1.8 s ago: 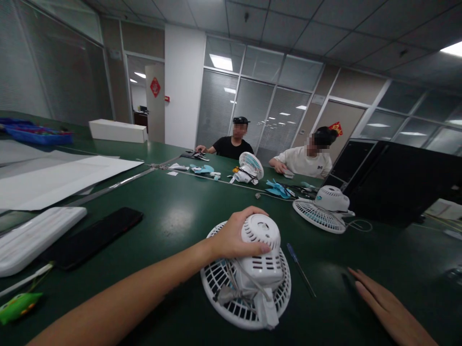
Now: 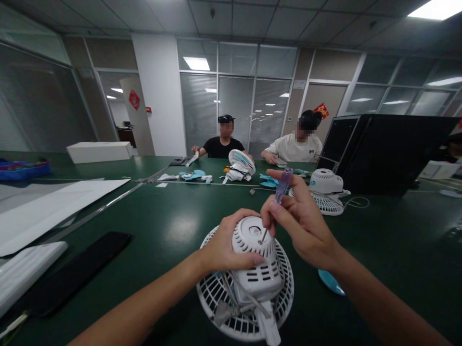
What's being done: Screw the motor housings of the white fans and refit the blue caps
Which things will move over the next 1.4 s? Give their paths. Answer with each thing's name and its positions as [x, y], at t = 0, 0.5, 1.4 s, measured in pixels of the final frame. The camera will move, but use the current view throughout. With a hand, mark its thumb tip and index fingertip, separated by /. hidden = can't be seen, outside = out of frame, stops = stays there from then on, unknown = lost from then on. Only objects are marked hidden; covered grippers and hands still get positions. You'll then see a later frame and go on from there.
screwdriver with translucent purple handle: [276, 202] [264, 205] [281, 212]
left hand: [265, 264]/[260, 223] [264, 265]/[260, 222] [273, 238]/[266, 242]
right hand: [269, 204]/[265, 175] [258, 212]/[258, 195] [263, 210]/[281, 207]

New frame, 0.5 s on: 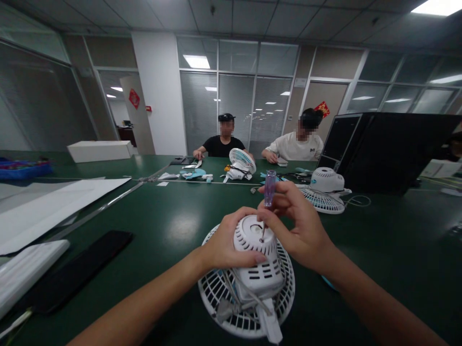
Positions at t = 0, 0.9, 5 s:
screwdriver with translucent purple handle: [268, 202] [286, 208] [272, 218]
left hand: [266, 262]/[261, 220] [275, 236]/[268, 240] [276, 238]/[265, 248]
right hand: [259, 211]/[260, 193] [266, 208]/[283, 205] unknown

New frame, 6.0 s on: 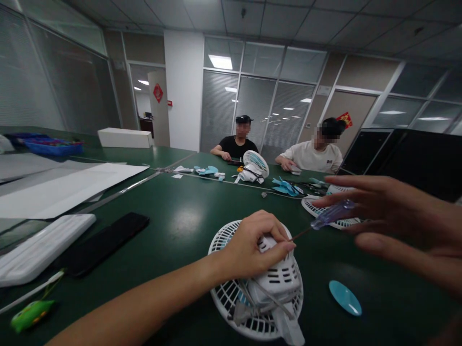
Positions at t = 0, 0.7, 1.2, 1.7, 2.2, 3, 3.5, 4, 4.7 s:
white desk fan with blue blades: [263, 275] [266, 275] [269, 277] [268, 277] [273, 277] [273, 277] [272, 277] [276, 279] [262, 277]
screwdriver with translucent purple handle: [320, 222] [295, 208] [303, 212] [299, 212] [308, 214] [301, 210] [304, 213] [320, 212] [319, 270]
small metal screw: hidden [285, 243] [292, 243] [292, 244] [302, 244] hidden hidden hidden hidden
right hand: [355, 230]/[337, 187] [302, 191]/[289, 179] [295, 200]/[298, 188] [296, 201]/[301, 188] [309, 206]/[322, 197] [313, 194]/[298, 185] [312, 197]/[298, 183] [348, 196]/[350, 202] [295, 240]/[309, 251]

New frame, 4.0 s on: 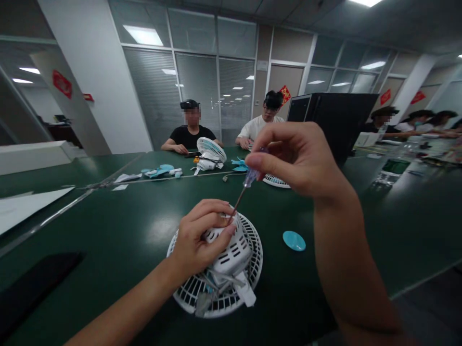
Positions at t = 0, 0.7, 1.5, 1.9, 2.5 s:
white desk fan with blue blades: [220, 260] [209, 264] stops
screwdriver with translucent purple handle: [246, 184] [256, 235] [241, 241] stops
round blue cap: [294, 240] [294, 240] [291, 229] [216, 205] [212, 216]
left hand: [232, 224]/[233, 231] [233, 227]/[230, 232] [232, 232]/[218, 197] [234, 232]/[214, 190] [234, 235]/[214, 193]
right hand: [239, 163]/[257, 167] [254, 211]/[267, 216] [290, 235]/[286, 224] [223, 218]/[215, 193] [220, 227]/[211, 204]

